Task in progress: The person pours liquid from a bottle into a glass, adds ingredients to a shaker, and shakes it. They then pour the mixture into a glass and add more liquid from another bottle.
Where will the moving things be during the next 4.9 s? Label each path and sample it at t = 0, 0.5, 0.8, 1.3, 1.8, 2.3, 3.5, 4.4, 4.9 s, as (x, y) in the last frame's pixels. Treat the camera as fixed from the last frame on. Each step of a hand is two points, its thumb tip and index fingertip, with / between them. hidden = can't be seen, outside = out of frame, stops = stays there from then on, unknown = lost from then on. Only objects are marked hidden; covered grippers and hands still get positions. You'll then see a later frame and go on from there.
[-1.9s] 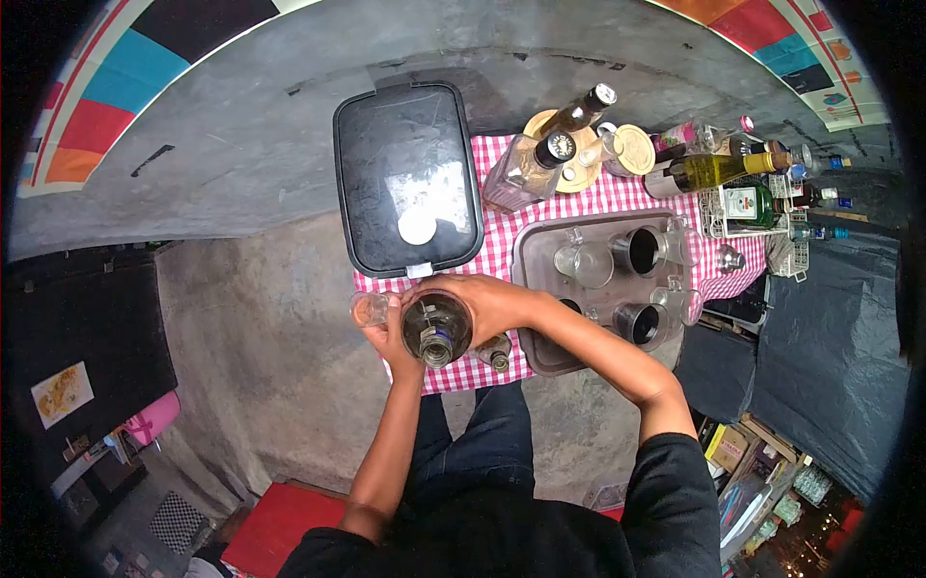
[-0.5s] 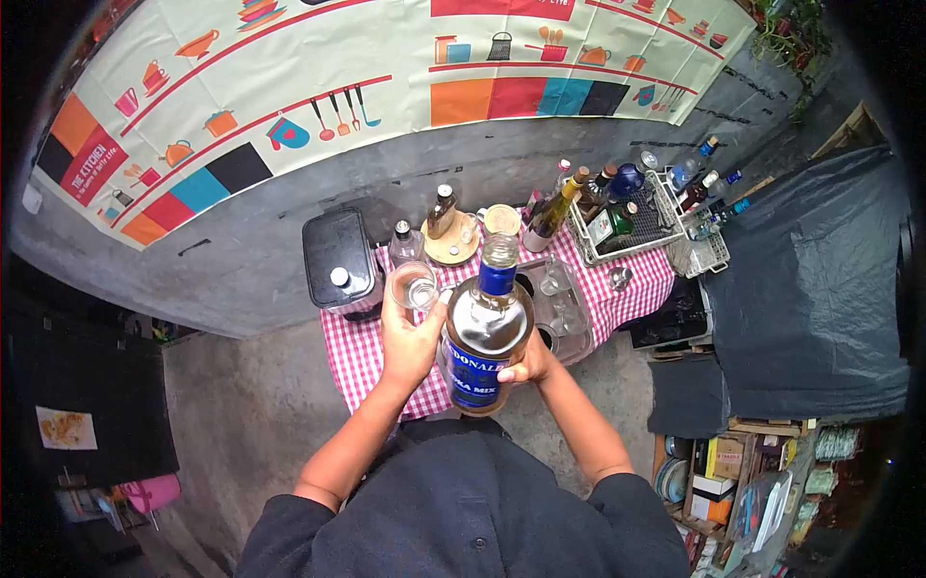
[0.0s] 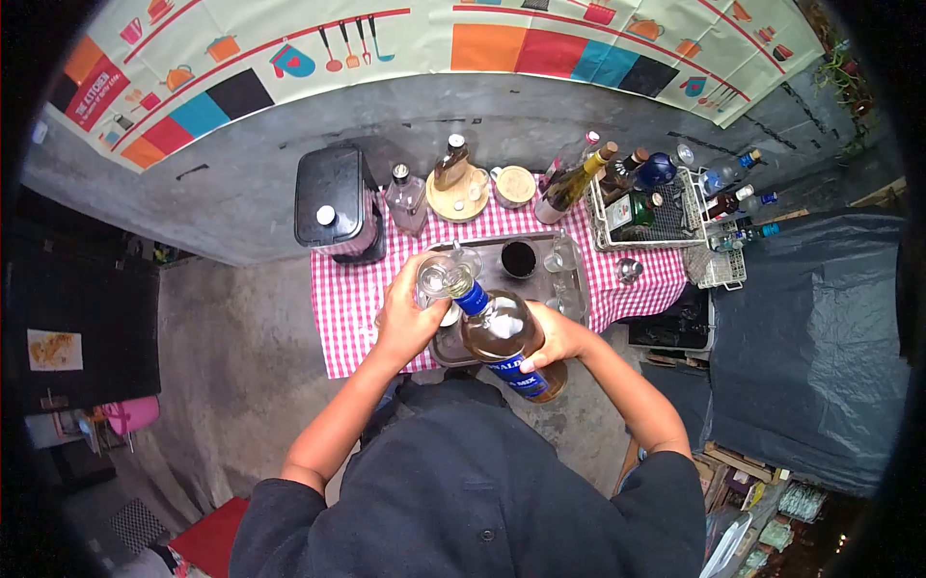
large liquor bottle with blue label: (506, 337) (518, 341) (509, 350) (493, 366) (487, 369) (485, 367) (486, 366) (478, 370) (460, 368)
clear shot glass: (438, 280) (432, 297) (425, 302) (414, 313) (408, 316) (409, 313) (411, 313) (404, 318) (393, 313)
left hand: (445, 292)/(439, 259) (437, 307)/(435, 276) (429, 314)/(427, 281) (416, 324)/(418, 290) (413, 327)/(415, 296) (413, 326)/(415, 294) (415, 325)/(418, 296) (410, 329)/(414, 298) (400, 326)/(403, 297)
right hand: (520, 374)/(483, 307) (528, 372)/(493, 317) (516, 379)/(488, 326) (498, 395)/(475, 344) (489, 399)/(469, 349) (488, 397)/(468, 346) (488, 395)/(469, 344) (480, 402)/(463, 352) (465, 406)/(449, 347)

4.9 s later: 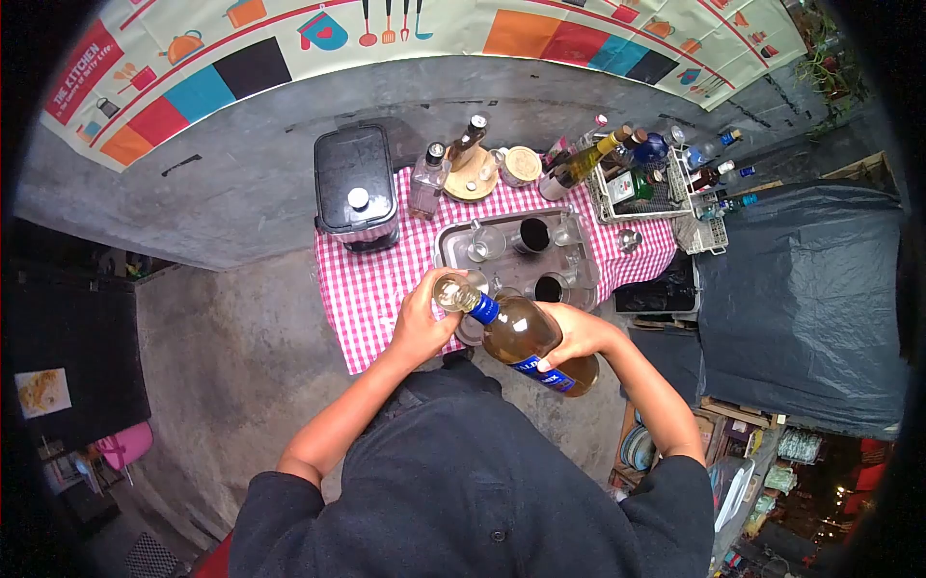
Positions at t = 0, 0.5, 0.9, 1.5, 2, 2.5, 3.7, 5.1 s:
large liquor bottle with blue label: (528, 338) (436, 329) (347, 315) (338, 292) (352, 286) stops
clear shot glass: (450, 293) (371, 282) (292, 275) (298, 253) (317, 253) (311, 256) (457, 326) (463, 299)
left hand: (458, 306)/(461, 276) (392, 296)/(383, 265) (316, 275)/(297, 257) (319, 253)/(304, 236) (334, 253)/(318, 236) (330, 256)/(317, 240) (469, 337)/(454, 314) (476, 313)/(455, 288)
right hand: (537, 374)/(509, 321) (454, 381)/(438, 302) (352, 361)/(353, 288) (335, 320)/(346, 266) (341, 307)/(364, 260) (358, 313)/(382, 269) (507, 325)/(506, 283) (515, 317)/(521, 269)

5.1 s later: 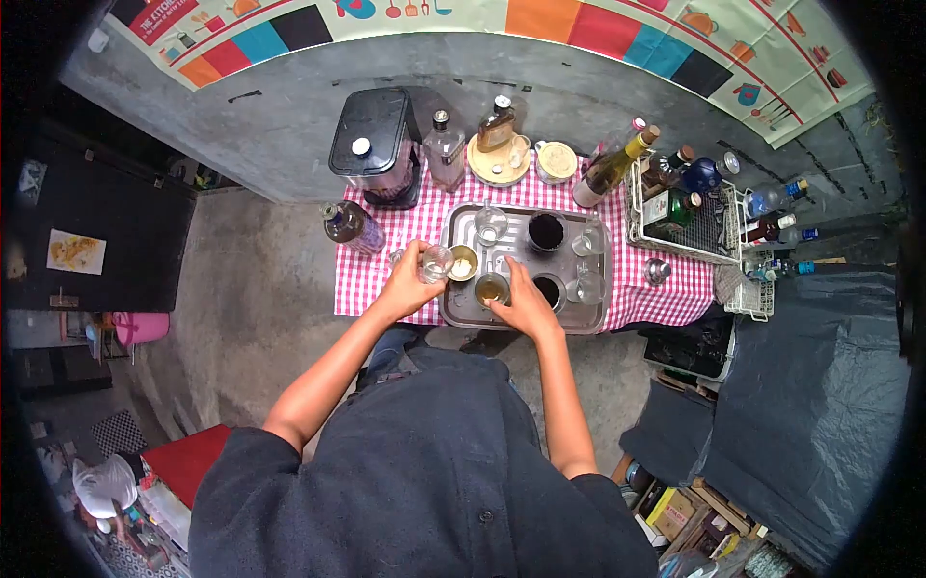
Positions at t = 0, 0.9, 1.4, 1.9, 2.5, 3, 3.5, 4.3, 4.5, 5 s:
large liquor bottle with blue label: (354, 227) (354, 227) (355, 224) (355, 226) (330, 196) (455, 286) (531, 329) (542, 344) stops
clear shot glass: (434, 264) (294, 229) (302, 228) (289, 223) (261, 190) (383, 220) (471, 254) (497, 270) stops
left hand: (442, 281)/(431, 252) (308, 236)/(303, 219) (314, 235)/(312, 219) (301, 229)/(297, 213) (273, 200)/(269, 178) (387, 237)/(392, 208) (480, 263)/(483, 237) (501, 280)/(506, 254) stops
right hand: (489, 302)/(511, 256) (332, 239)/(348, 192) (321, 224)/(341, 185) (329, 208)/(334, 202) (269, 185)/(279, 174) (403, 258)/(405, 258) (473, 295)/(499, 296) (489, 305)/(503, 312) stops

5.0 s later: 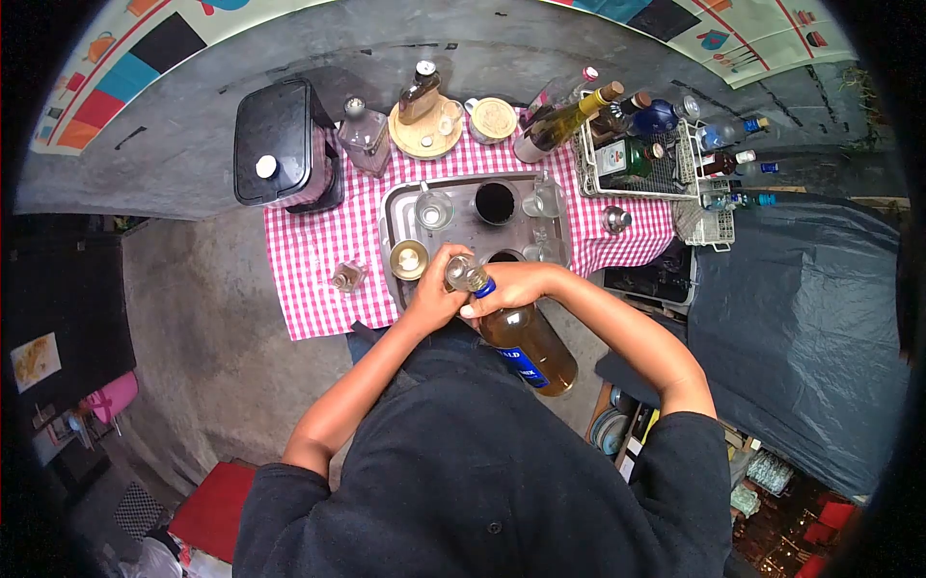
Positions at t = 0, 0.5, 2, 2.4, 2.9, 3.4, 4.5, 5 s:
large liquor bottle with blue label: (524, 342) (526, 343) (529, 349) (528, 350) (524, 354) (495, 355) (271, 269) (297, 244)
clear shot glass: (462, 272) (465, 274) (465, 284) (465, 287) (461, 287) (434, 287) (184, 297) (187, 296)
left hand: (467, 284)/(467, 256) (470, 287)/(469, 258) (470, 298)/(471, 269) (467, 299)/(470, 271) (464, 300)/(466, 273) (437, 300)/(441, 271) (206, 310)/(194, 278) (206, 306)/(192, 276)
right hand: (462, 316)/(475, 323) (464, 319)/(476, 320) (466, 331)/(480, 330) (464, 334)/(479, 333) (456, 334)/(471, 334) (421, 342)/(445, 328) (210, 275)/(216, 250) (245, 252)/(255, 232)

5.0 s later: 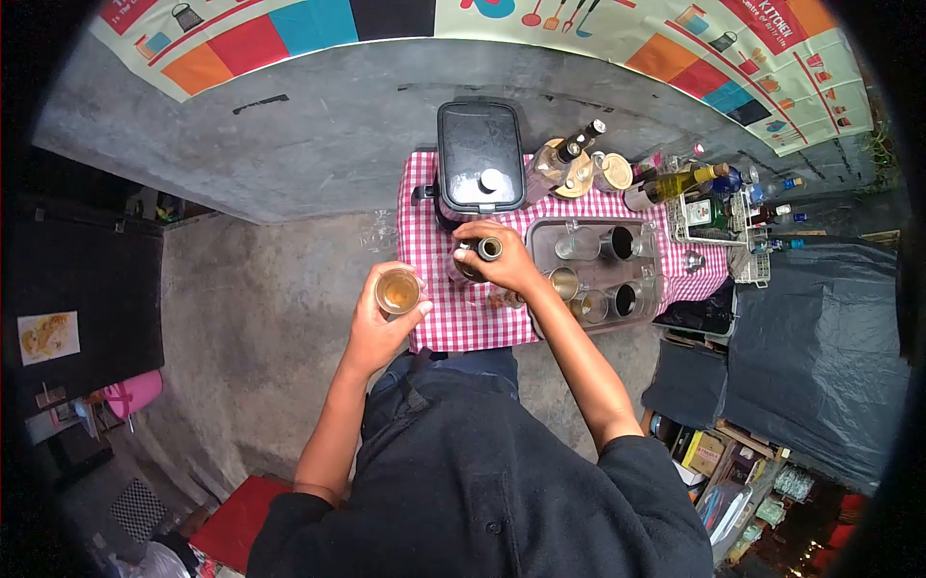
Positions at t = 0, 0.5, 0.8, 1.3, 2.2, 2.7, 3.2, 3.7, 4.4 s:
clear shot glass: (396, 292) (403, 282) (426, 283) (542, 313) (553, 312) (561, 296) (576, 300) (522, 317) (440, 282)
left hand: (427, 305)/(411, 270) (432, 295)/(417, 262) (455, 297)/(442, 262) (552, 330)/(542, 294) (567, 317)/(552, 301) (574, 305)/(548, 291) (590, 311)/(570, 286) (540, 328)/(523, 300) (457, 293)/(439, 263)
right hand: (454, 257)/(458, 239) (462, 264)/(467, 226) (479, 278)/(490, 221) (588, 320)/(608, 275) (583, 326)/(581, 289) (582, 327)/(580, 287) (584, 325)/(583, 285) (603, 309)/(613, 278) (485, 283)/(481, 221)

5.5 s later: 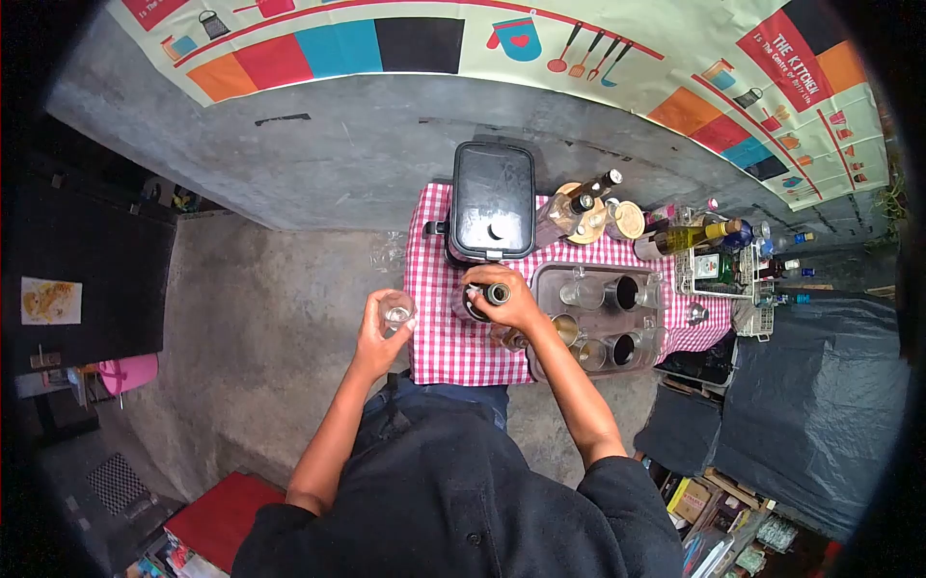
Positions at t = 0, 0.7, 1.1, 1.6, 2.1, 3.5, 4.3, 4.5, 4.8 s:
large liquor bottle with blue label: (482, 298) (539, 356) (619, 364) (630, 391) (651, 399) (658, 411) (659, 425) (659, 429) (655, 435)
clear shot glass: (395, 311) (404, 298) (546, 333) (599, 337) (622, 343) (635, 354) (647, 361) (651, 366) (652, 371)
left hand: (412, 323)/(397, 294) (423, 312)/(406, 275) (553, 354)/(553, 314) (599, 352)/(604, 321) (621, 357)/(625, 327) (634, 365)/(640, 338) (645, 373)/(654, 348) (649, 377)/(659, 353) (649, 383)/(660, 360)
right hand: (471, 295)/(468, 284) (548, 361)/(524, 347) (599, 363)/(598, 353) (611, 378)/(608, 373) (633, 387)/(631, 388) (638, 391)/(636, 398) (646, 396)/(641, 406) (648, 399)/(645, 409) (648, 402)/(641, 414)

